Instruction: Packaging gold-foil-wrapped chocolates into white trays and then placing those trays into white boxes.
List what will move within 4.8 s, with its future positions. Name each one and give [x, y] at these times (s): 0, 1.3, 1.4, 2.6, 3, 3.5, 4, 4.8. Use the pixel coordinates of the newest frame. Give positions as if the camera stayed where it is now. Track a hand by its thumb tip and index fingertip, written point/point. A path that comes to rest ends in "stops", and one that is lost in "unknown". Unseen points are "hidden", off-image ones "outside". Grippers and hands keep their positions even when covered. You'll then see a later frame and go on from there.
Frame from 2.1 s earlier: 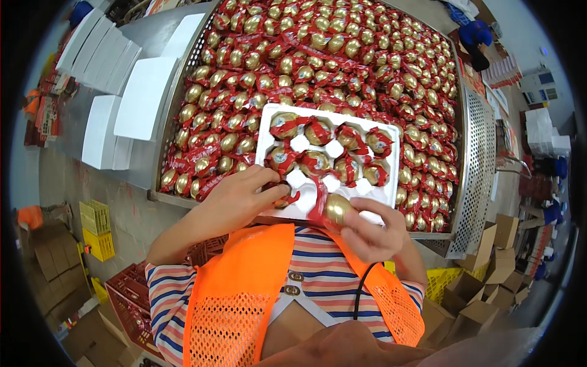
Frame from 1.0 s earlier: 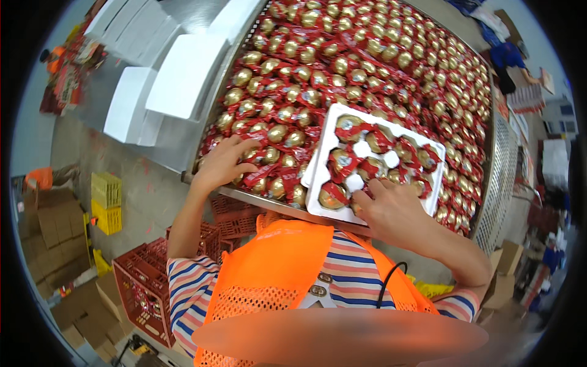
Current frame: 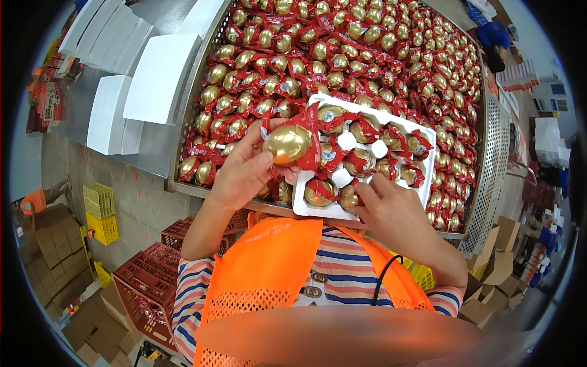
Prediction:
gold egg in red wrapper: [350, 197] [405, 208] [405, 209] [380, 203] stops
gold egg in red wrapper: [288, 144] [313, 168] [313, 168] [318, 170] [311, 162] [308, 156] [342, 199] [356, 205]
left hand: [266, 150]/[281, 121] [305, 178]/[310, 145] [305, 178]/[310, 145] [311, 183]/[315, 150] [301, 168]/[305, 141] [295, 161]/[296, 132] [311, 207]/[337, 186] [349, 217]/[362, 191]
right hand: [363, 211]/[365, 198] [405, 229]/[426, 204] [404, 229]/[425, 204] [381, 210]/[383, 201] [357, 215]/[364, 203] [336, 221]/[335, 203] [380, 207]/[390, 184] [388, 224]/[396, 202]

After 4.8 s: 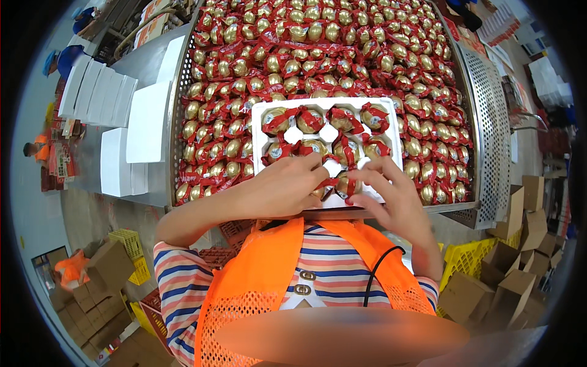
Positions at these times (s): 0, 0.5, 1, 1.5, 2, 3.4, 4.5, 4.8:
gold egg in red wrapper: hidden hidden hidden hidden [299, 31] [317, 121] [232, 257] [228, 275]
left hand: [317, 204]/[325, 177] [300, 201]/[302, 184] [294, 197]/[287, 191] [299, 197]/[290, 191] [303, 203]/[298, 193] [274, 110]/[288, 92] [236, 262]/[234, 261] [230, 280]/[228, 283]
right hand: [355, 202]/[355, 178] [320, 209]/[320, 180] [315, 201]/[323, 175] [328, 201]/[322, 188] [309, 44]/[309, 36] [351, 112]/[343, 101] [249, 190]/[237, 199] [249, 172]/[239, 176]

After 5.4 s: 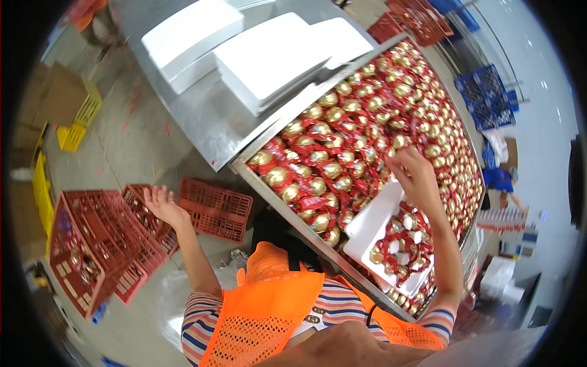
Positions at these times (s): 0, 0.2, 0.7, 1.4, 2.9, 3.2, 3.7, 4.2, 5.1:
white foam egg tray: [402, 246] [402, 246] [402, 246] [402, 246] [402, 246] [402, 246] [402, 246] [396, 241] [295, 233]
gold egg in red wrapper: [402, 273] [402, 273] [402, 273] [402, 273] [402, 273] [402, 273] [402, 273] [388, 268] [317, 256]
gold egg in red wrapper: [391, 263] [391, 263] [391, 263] [391, 263] [391, 263] [391, 263] [391, 263] [374, 256] [283, 263]
gold egg in red wrapper: hidden hidden [372, 128] [445, 208] hidden [410, 280] [410, 279] [407, 278] [348, 251]
gold egg in red wrapper: [377, 255] [377, 255] [377, 255] [377, 255] hidden hidden hidden [358, 243] [248, 271]
left hand: [160, 192]/[147, 189] [213, 128]/[202, 108] [345, 147]/[350, 132] [442, 199]/[444, 184] [380, 282]/[399, 277] [381, 281]/[401, 275] [396, 263]/[417, 256] [392, 226]/[385, 189] [243, 248]/[223, 214]
right hand: [396, 167]/[393, 162] [395, 134]/[393, 135] [371, 127]/[373, 122] [451, 219]/[452, 197] [399, 280]/[408, 276] [407, 288]/[416, 276] [411, 285]/[420, 273] [420, 269]/[416, 259] [371, 226]/[378, 216]

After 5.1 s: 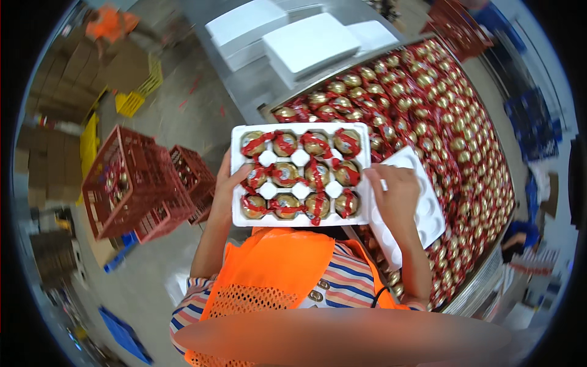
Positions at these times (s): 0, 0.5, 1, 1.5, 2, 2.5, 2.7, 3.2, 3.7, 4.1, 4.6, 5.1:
white foam egg tray: [301, 174] [302, 175] [304, 176] [304, 175] [304, 174] [302, 173] [250, 177] [278, 180] [308, 183] [340, 186] [323, 113] [270, 52]
white foam lid: [413, 206] [413, 206] [413, 206] [413, 206] [404, 209] [487, 130] [314, 152] [288, 172] [302, 173] [339, 111] [315, 84] outside
left hand: [250, 167]/[246, 144] [252, 169]/[245, 146] [253, 167]/[246, 145] [253, 168]/[245, 143] [258, 171]/[246, 141] [245, 164]/[246, 143] [223, 154]/[252, 144] [256, 184]/[253, 147] [257, 189]/[264, 170] [265, 140]/[229, 117] [239, 95]/[242, 84] [205, 44]/[219, 41]
right hand: [366, 173]/[375, 167] [290, 185]/[281, 173] [344, 149]/[342, 130] [350, 152]/[348, 135] [420, 197]/[429, 185] [489, 177]/[512, 163] [309, 214]/[282, 184] [352, 162]/[360, 123] [362, 155]/[363, 148] [422, 163]/[438, 100] [407, 117]/[392, 99] [336, 19]/[339, 15]

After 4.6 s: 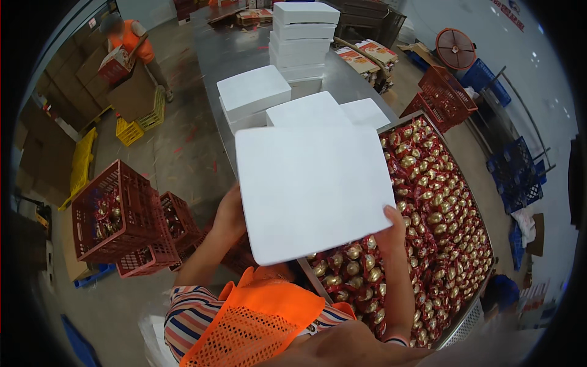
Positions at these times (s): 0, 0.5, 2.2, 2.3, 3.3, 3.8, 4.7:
white foam egg tray: [315, 202] [273, 135] hidden hidden hidden hidden hidden
white foam lid: [314, 191] [274, 96] hidden hidden hidden hidden hidden
large clear plastic bag: [175, 327] [175, 327] [175, 327] [175, 327] [236, 359] [248, 348] [240, 348]
left hand: [244, 179]/[245, 164] [215, 113]/[227, 110] outside outside [285, 340]/[287, 339] [280, 330]/[281, 329] [286, 322]/[286, 320]
right hand: [386, 207]/[375, 187] [335, 115]/[338, 105] outside [283, 366]/[284, 366] [270, 328]/[271, 328] [259, 311]/[258, 306] [235, 338]/[229, 329]

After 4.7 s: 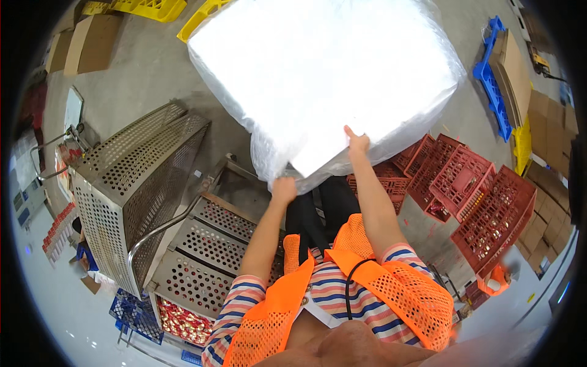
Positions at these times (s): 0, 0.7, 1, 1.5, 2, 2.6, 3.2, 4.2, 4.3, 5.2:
large clear plastic bag: [321, 87] [312, 68] [317, 62] [298, 64] [280, 70] [308, 70] [308, 69] [304, 107] [310, 104] [348, 93]
stack of white foam trays: [316, 142] [310, 134] [307, 135] [281, 131] [267, 126] [300, 136] [297, 133] [304, 143] stops
strip of clear tape: hidden hidden hidden hidden hidden hidden hidden [318, 203] [316, 195] [244, 225]
left hand: [293, 187]/[293, 183] [286, 160]/[284, 155] [279, 146]/[277, 142] [277, 140]/[275, 137] [259, 119]/[263, 116] [325, 133]/[320, 121] [326, 131]/[321, 118] [297, 227]/[304, 233] [289, 221]/[293, 230] [228, 205]/[231, 208]
right hand: [344, 128]/[354, 130] [348, 137]/[338, 131] [353, 134]/[343, 129] [324, 138]/[332, 124] [295, 127]/[304, 106] [341, 125]/[345, 129] [318, 198]/[295, 180] [343, 192]/[340, 159] [344, 189]/[344, 172] [321, 150]/[326, 138]

